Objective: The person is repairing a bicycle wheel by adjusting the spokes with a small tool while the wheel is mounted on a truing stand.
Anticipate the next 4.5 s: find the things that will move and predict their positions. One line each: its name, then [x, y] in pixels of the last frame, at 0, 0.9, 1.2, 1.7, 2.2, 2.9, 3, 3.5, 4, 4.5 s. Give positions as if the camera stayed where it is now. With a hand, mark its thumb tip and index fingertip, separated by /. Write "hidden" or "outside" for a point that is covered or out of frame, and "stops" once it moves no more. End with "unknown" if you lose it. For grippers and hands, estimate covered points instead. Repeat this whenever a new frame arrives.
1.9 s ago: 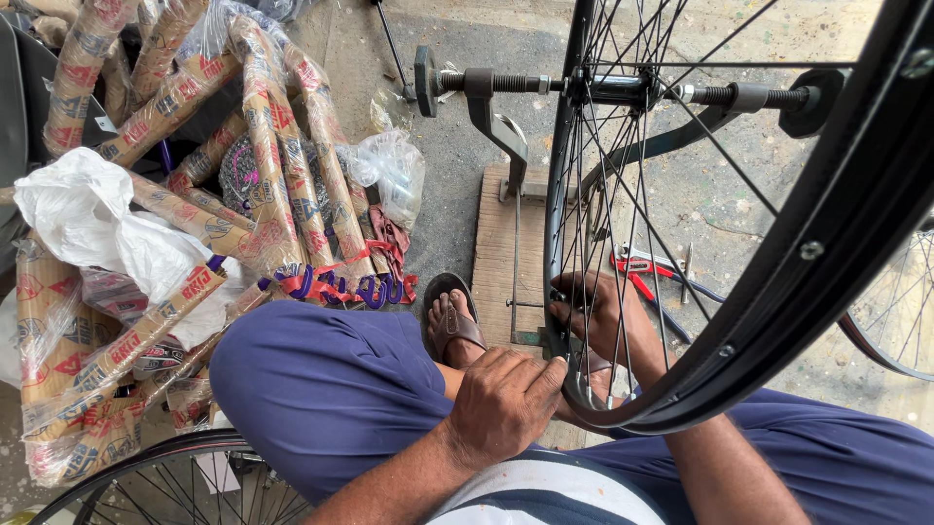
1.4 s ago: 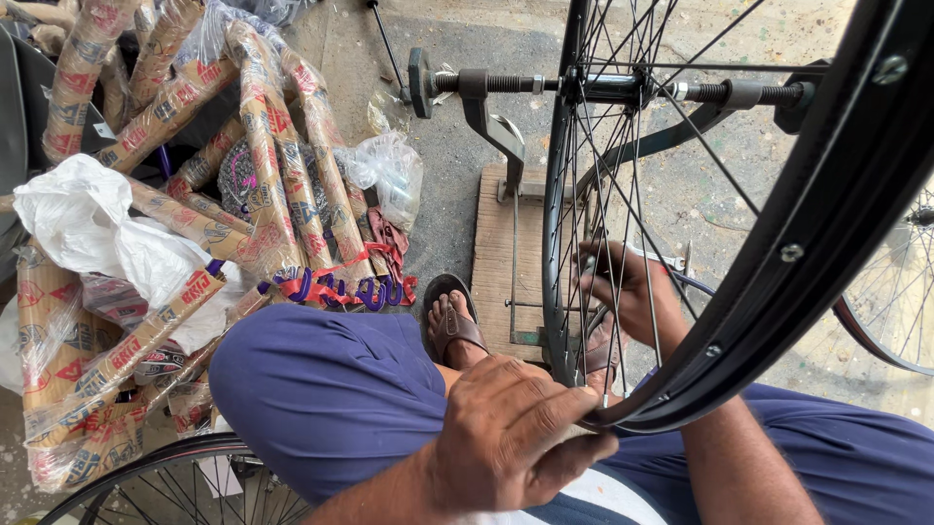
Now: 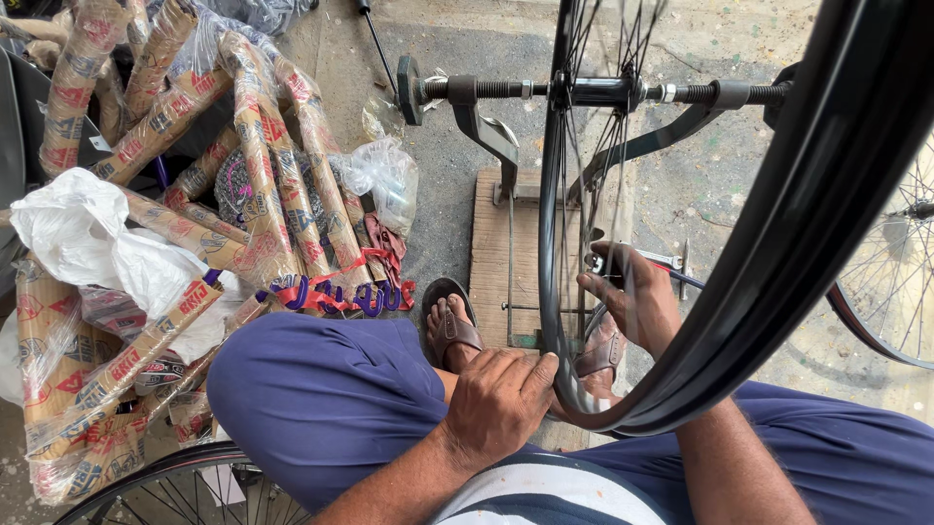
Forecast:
black spoked bicycle wheel: [600, 92] [600, 92] [600, 93] [601, 94] [599, 86] [604, 83] [600, 83] [620, 82] [620, 84] [611, 84]
small round metal spoke wrench: [594, 261] [591, 262] [590, 262] [567, 293] hidden hidden hidden hidden hidden [572, 277]
left hand: [553, 384]/[551, 356] [556, 389]/[553, 357] [561, 412]/[558, 375] [557, 398]/[552, 362] [553, 394]/[553, 360] [569, 373]/[557, 350] [572, 382]/[560, 355] [589, 290]/[561, 215] [589, 308]/[571, 238] [583, 303]/[564, 233]
right hand: [581, 279]/[596, 251] [580, 280]/[595, 251] [579, 280]/[590, 255] [570, 312]/[568, 280] [553, 311]/[564, 295] [556, 304]/[560, 291] [557, 305]/[567, 296] [586, 308]/[583, 295] [575, 301]/[569, 278] [575, 289]/[565, 289]

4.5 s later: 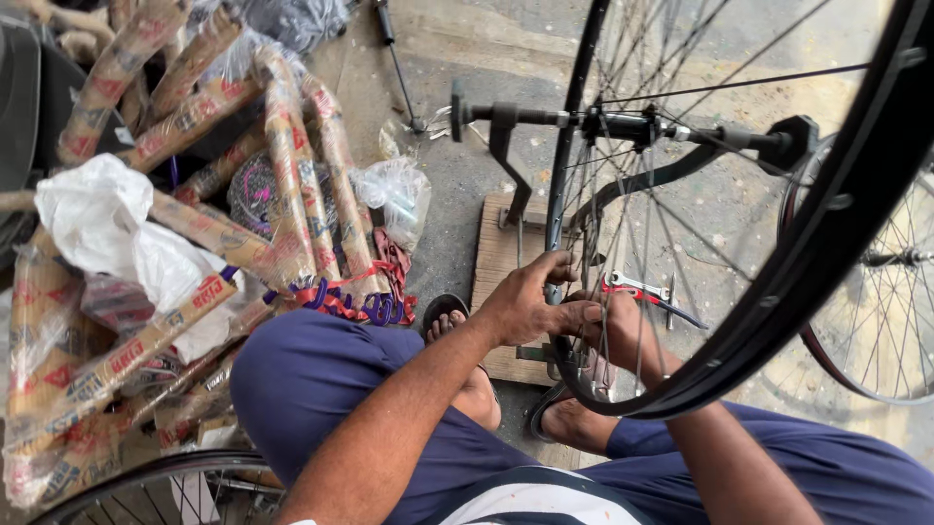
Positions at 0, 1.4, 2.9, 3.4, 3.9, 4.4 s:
right hand: [576, 310]/[565, 310] [561, 329]/[553, 306] [558, 321]/[562, 305] [566, 321]/[564, 302] [549, 322]/[567, 318] [582, 326]/[568, 305]

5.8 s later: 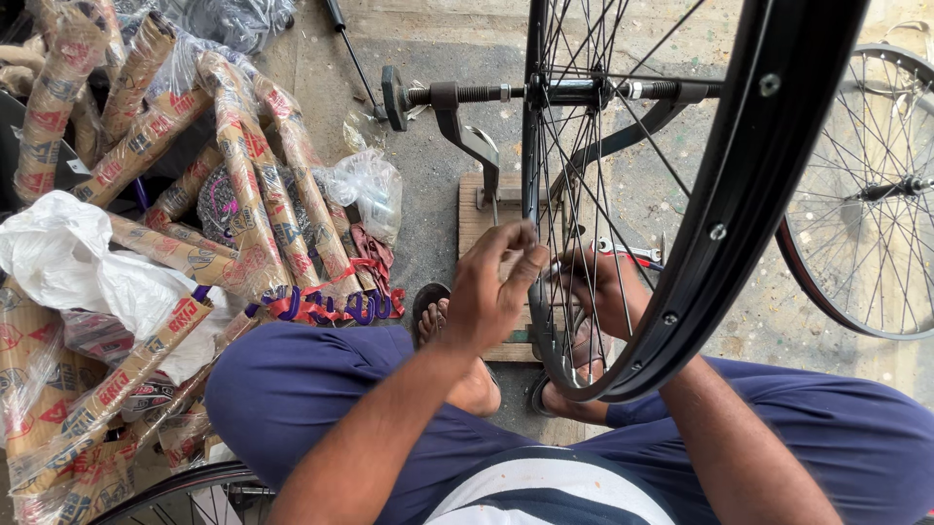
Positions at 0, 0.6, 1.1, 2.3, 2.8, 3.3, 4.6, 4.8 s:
black spoked bicycle wheel: [574, 92] [572, 93] [572, 93] [573, 97] [574, 97] [594, 87] [606, 81] [605, 79]
small round metal spoke wrench: [556, 268] [602, 252] [598, 257] [599, 252] [599, 255] [570, 305] [581, 323] [580, 319]
left hand: [558, 268]/[537, 236] [544, 369]/[538, 338] [551, 380]/[547, 348] [552, 377]/[548, 350] [566, 389]/[552, 359] [575, 280]/[550, 250] [564, 267]/[561, 266] [565, 266]/[559, 263]
right hand: [562, 282]/[557, 268] [607, 265]/[610, 247] [605, 270]/[607, 256] [599, 268]/[600, 249] [595, 272]/[602, 255] [575, 315]/[565, 291] [574, 329]/[582, 312] [581, 335]/[585, 313]

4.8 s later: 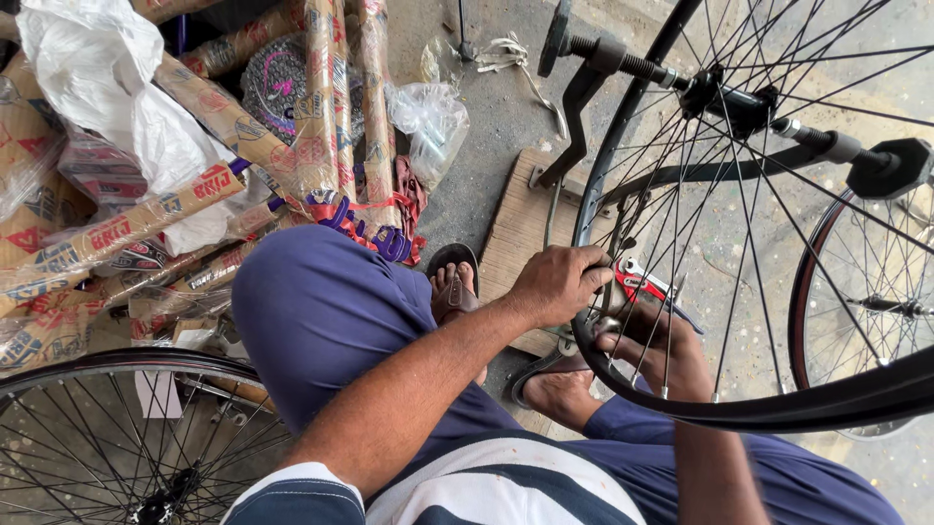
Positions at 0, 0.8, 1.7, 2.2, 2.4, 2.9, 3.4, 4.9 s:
black spoked bicycle wheel: [733, 105] [735, 105] [754, 108] [704, 108] [705, 108] [706, 107] [704, 107] [688, 110]
small round metal spoke wrench: [606, 328] hidden [603, 288] [622, 295] [624, 294] [621, 296] [621, 296] [606, 299]
left hand: [613, 273]/[603, 268] [613, 317]/[612, 307] [642, 337]/[630, 320] [567, 363]/[572, 337] [565, 369]/[576, 343] [569, 373]/[577, 344] [569, 373]/[576, 347] [536, 267]/[522, 262]
right hand: [602, 343]/[611, 324] [615, 334]/[614, 311] [598, 290]/[599, 284] [630, 292]/[635, 284] [632, 293]/[636, 286] [628, 295]/[637, 288] [629, 293]/[635, 288] [613, 291]/[623, 287]

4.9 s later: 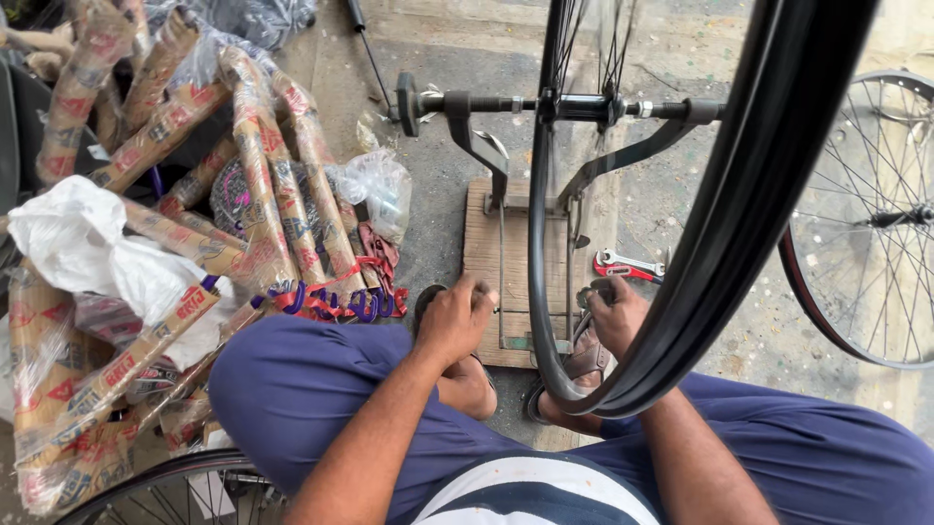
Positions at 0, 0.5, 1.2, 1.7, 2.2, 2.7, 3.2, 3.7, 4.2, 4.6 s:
small round metal spoke wrench: [587, 298] [584, 299] [584, 300] [585, 300] [590, 294] [567, 297] [551, 294] [548, 295] [553, 286] [553, 304]
left hand: [496, 291]/[485, 289] [494, 312]/[489, 310] [495, 334]/[495, 307] [544, 391]/[541, 361] [545, 388]/[542, 361] [547, 403]/[545, 368] [553, 414]/[548, 375] stops
right hand: [589, 288]/[600, 281] [584, 294]/[595, 292] [583, 295]/[593, 288] [585, 296]/[598, 290] [592, 287]/[603, 280] [567, 300]/[571, 281] [530, 302]/[560, 290] [539, 305]/[557, 295] [547, 301]/[545, 280] [526, 317]/[568, 305]

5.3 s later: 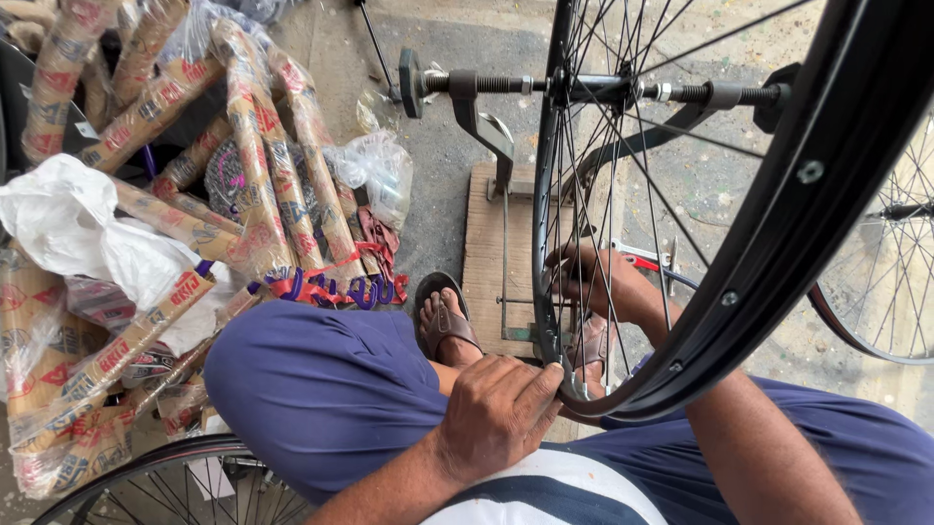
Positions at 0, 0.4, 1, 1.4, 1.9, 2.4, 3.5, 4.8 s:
small round metal spoke wrench: [553, 276] [589, 265] [607, 267] [605, 268] [604, 269] [604, 270] [602, 272] [557, 304]
left hand: [571, 406]/[563, 367] [587, 417]/[575, 383] [545, 376]/[545, 347] [546, 376]/[545, 348] [548, 376]/[547, 349] [551, 380]/[548, 351] [555, 395]/[551, 353] [549, 377]/[548, 352]
right hand: [556, 289]/[553, 266] [594, 263]/[596, 253] [614, 268]/[622, 254] [610, 265]/[619, 251] [610, 268]/[615, 255] [608, 268]/[613, 256] [607, 272]/[615, 260] [556, 316]/[550, 292]

